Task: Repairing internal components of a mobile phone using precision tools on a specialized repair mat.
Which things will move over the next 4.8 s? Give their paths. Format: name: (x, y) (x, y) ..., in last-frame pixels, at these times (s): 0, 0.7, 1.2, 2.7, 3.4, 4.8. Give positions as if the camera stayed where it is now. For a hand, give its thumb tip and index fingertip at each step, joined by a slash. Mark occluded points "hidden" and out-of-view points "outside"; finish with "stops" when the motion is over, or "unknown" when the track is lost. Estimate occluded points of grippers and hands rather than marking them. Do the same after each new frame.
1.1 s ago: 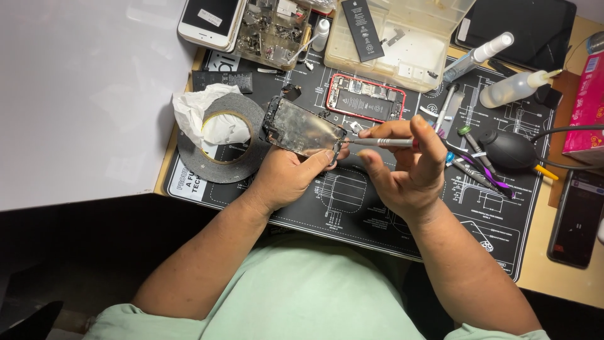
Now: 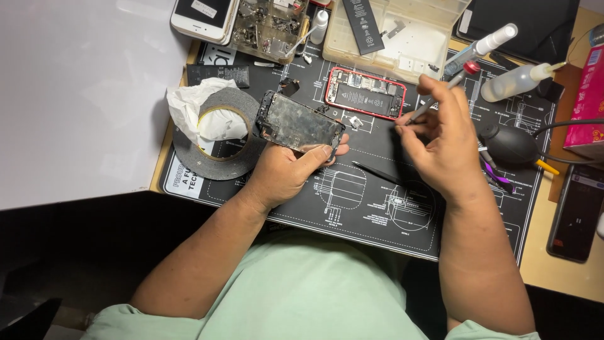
silver screwdriver with red cap: (438, 95) (451, 104) (383, 132) (373, 144) (375, 144) (437, 97)
right hand: (403, 125)/(422, 82) (432, 114)/(438, 83) (371, 144)/(430, 99) (363, 154)/(400, 127) (359, 156)/(401, 121) (404, 122)/(417, 88)

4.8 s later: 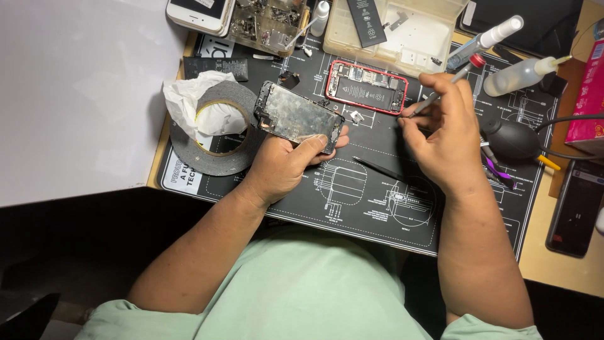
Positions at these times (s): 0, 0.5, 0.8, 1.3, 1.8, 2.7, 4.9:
silver screwdriver with red cap: (442, 91) (433, 90) (449, 90) (362, 174) (355, 178) (386, 143) (445, 182)
left hand: (325, 137)/(345, 133) (324, 139)/(345, 133) (325, 138)/(342, 133) (328, 137)/(335, 133) (330, 137)/(336, 135) (330, 139)/(335, 141) (335, 141)/(339, 140)
right hand: (407, 116)/(421, 82) (403, 117)/(429, 67) (434, 110)/(437, 91) (342, 146)/(341, 130) (351, 143)/(342, 134) (380, 146)/(381, 133) outside/(399, 339)

